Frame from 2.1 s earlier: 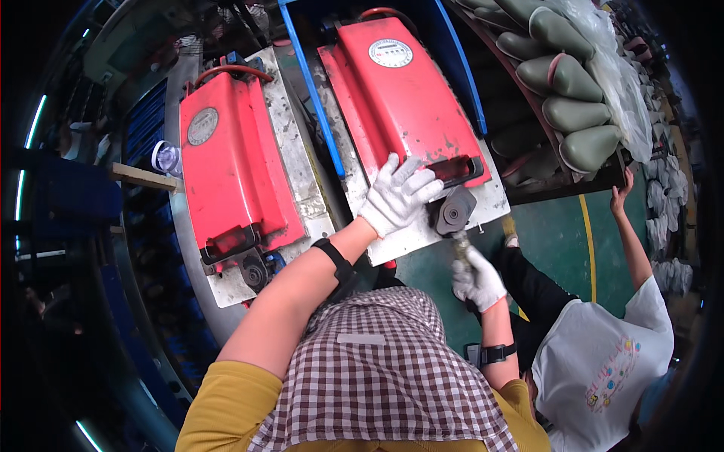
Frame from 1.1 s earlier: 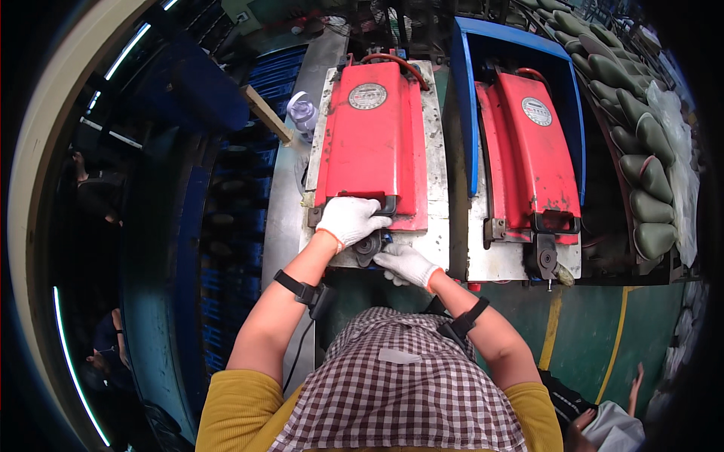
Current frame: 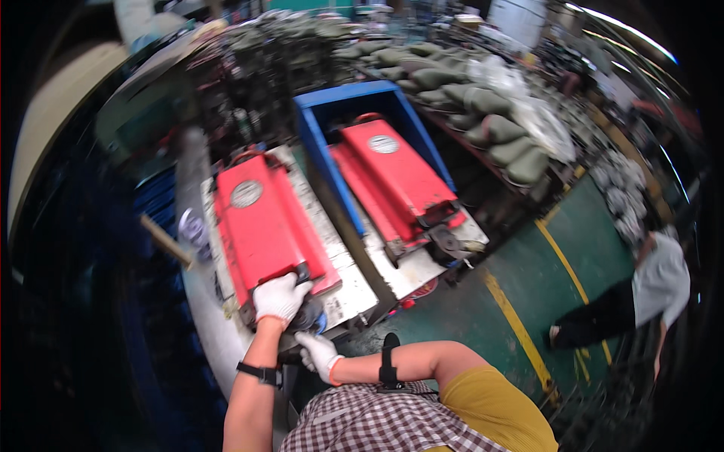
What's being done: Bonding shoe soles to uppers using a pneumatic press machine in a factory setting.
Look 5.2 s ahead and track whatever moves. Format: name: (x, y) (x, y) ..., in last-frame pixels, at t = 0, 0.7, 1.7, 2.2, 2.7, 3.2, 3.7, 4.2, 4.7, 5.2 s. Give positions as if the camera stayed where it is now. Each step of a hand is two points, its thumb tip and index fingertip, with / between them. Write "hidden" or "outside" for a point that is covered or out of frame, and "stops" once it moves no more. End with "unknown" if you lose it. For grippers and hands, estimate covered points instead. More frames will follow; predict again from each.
red press lid with grey round label: (266, 232) (258, 211) (240, 200) stops
black shoe on green last: hidden hidden (277, 267) (216, 360) (220, 409) (193, 408) (193, 396) (193, 396) (193, 396) hidden
left hand: (310, 284)/(292, 292) (244, 215)/(244, 200) (200, 320)/(198, 305) (205, 373)/(207, 358) (203, 407)/(207, 409) (194, 402)/(200, 416) (252, 349)/(231, 344) (270, 326)/(247, 320) (266, 327)/(247, 321) (264, 331)/(248, 323)
right hand: (298, 334)/(301, 342) (300, 320)/(310, 333) (273, 261)/(277, 239) (281, 340)/(275, 322) (326, 312)/(313, 294) (316, 313)/(307, 296) (233, 371)/(224, 362) (361, 273)/(352, 257) (317, 326)/(302, 309) (308, 324)/(296, 311)

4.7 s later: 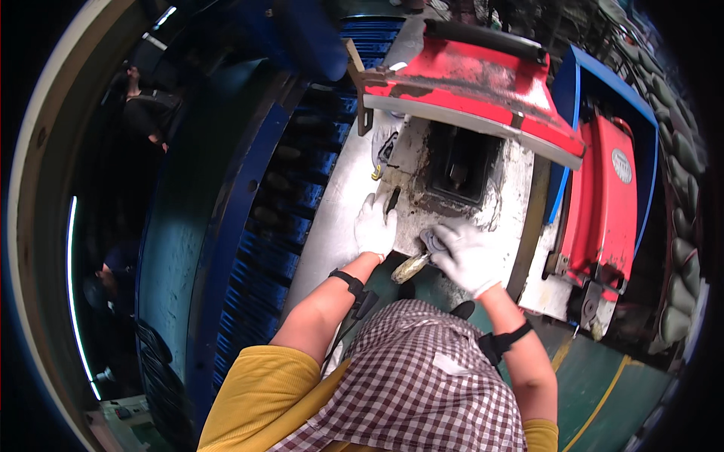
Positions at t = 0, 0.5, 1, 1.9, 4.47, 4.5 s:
left hand: (393, 214)/(382, 194) (389, 216)/(382, 197) (388, 216)/(381, 198) (395, 217)/(387, 196) (240, 311)/(246, 308) (241, 311)/(248, 308)
right hand: (438, 257)/(441, 231) (432, 248)/(434, 229) (429, 238)/(436, 229) (432, 238)/(441, 228) (455, 236)/(462, 224) (453, 237)/(460, 224)

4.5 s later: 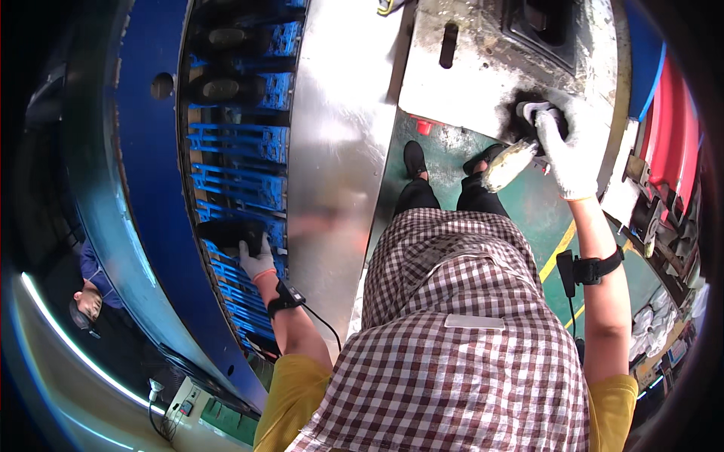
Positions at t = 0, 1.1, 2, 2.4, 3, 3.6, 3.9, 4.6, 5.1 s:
red press lid with grey round label: hidden hidden (627, 44) (583, 16) (575, 0) outside stops
cam latch with taped handle: (529, 131) (529, 131) (529, 131) (521, 133) (548, 130) stops
cam latch with taped handle: (658, 238) (658, 238) (658, 238) (658, 238) (658, 238) (646, 224) (656, 239) (647, 236) (647, 236)
black shoe on green last: (232, 234) outside hidden hidden hidden hidden hidden hidden hidden
right hand: (543, 114)/(548, 94) outside (514, 184)/(502, 177) (478, 127)/(443, 117) (601, 196)/(590, 184) (634, 235)/(630, 234) (640, 241)/(638, 236) (672, 136)/(679, 129) (673, 191)/(655, 146)

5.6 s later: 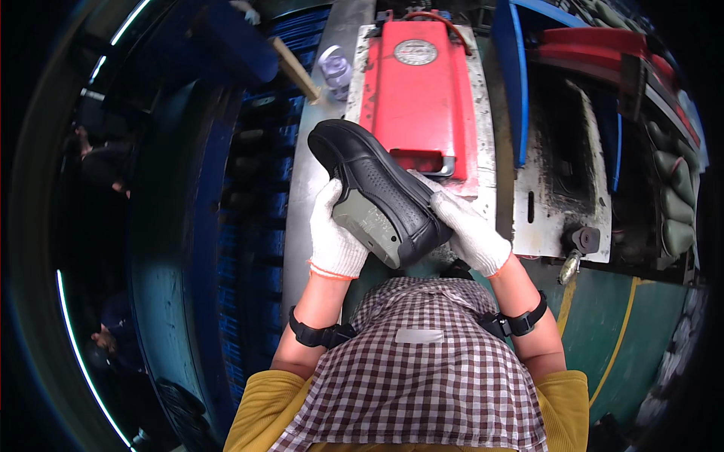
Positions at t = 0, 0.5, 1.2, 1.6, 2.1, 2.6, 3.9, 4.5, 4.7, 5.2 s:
black shoe on green last: (379, 192) (305, 222) (263, 254) (242, 240) (243, 238) (237, 233) hidden hidden hidden hidden
left hand: (330, 180)/(356, 163) (261, 226)/(307, 200) (243, 242)/(248, 246) (243, 229)/(246, 237) (252, 235)/(244, 243) (328, 213)/(317, 193) (454, 189)/(436, 181) stops
right hand: (430, 195)/(409, 175) (375, 207)/(350, 214) (442, 219)/(438, 196) (444, 220)/(440, 196) (440, 220)/(436, 193) (438, 216)/(438, 193) (430, 231)/(443, 221) stops

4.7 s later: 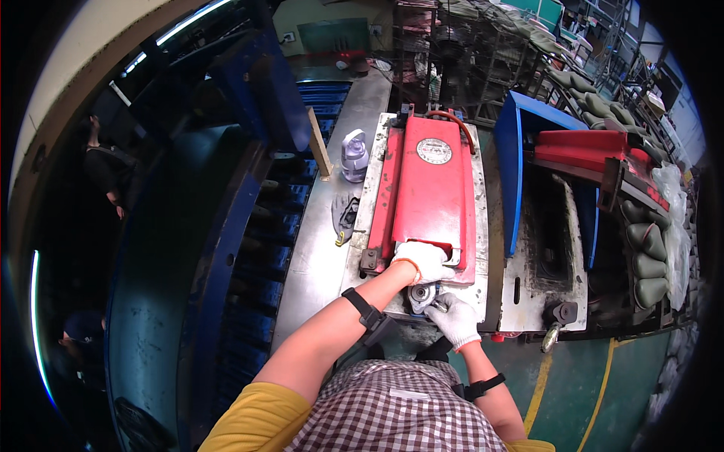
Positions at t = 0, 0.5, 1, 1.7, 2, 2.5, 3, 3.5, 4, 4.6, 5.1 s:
black shoe on green last: hidden hidden hidden hidden hidden hidden hidden hidden (245, 368) (240, 366) (344, 291)
left hand: (454, 275)/(437, 267) (452, 275)/(436, 268) (452, 275)/(436, 268) (454, 276)/(437, 267) (454, 276)/(437, 267) (455, 275)/(438, 269) (459, 273)/(444, 263) (292, 312)/(277, 310) (226, 363)/(238, 362) (234, 373)/(241, 367) (319, 334)/(320, 313)
right hand: (426, 310)/(438, 303) (425, 310)/(436, 304) (426, 310)/(437, 303) (427, 310)/(438, 304) (426, 310)/(438, 305) (428, 310)/(438, 302) (431, 310)/(441, 302) (460, 303)/(463, 295) (480, 302)/(484, 295) (466, 312)/(473, 306) (445, 311)/(448, 290)

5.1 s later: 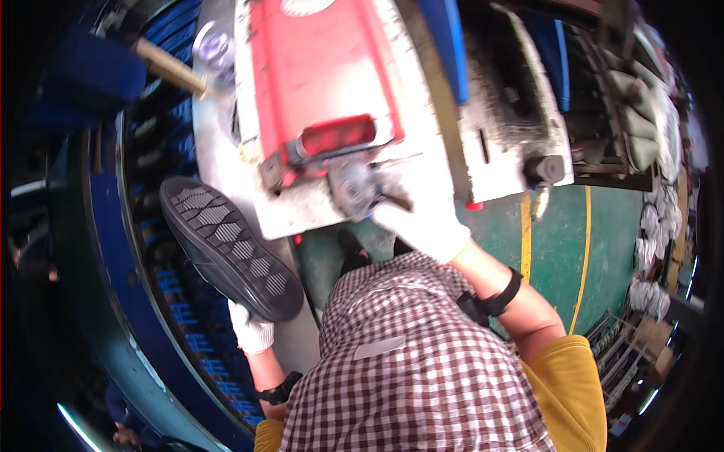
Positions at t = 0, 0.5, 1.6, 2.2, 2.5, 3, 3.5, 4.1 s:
red press lid with white round label: (600, 14) (600, 14) (612, 39) (524, 53) stops
cam latch with taped handle: (547, 176) (547, 176) (547, 176) (534, 183) (535, 177) (537, 176) (562, 186) (562, 186)
black shoe on green last: (231, 249) (567, 72) (629, 111) hidden hidden hidden hidden hidden
left hand: (241, 304)/(237, 268) (479, 125)/(392, 8) unknown
right hand: (374, 218)/(371, 180) (524, 118)/(534, 76) (563, 171)/(565, 165) (530, 220)/(518, 237) (569, 207)/(559, 203) (552, 181)/(546, 184) (478, 197)/(475, 204) (339, 209)/(351, 218)

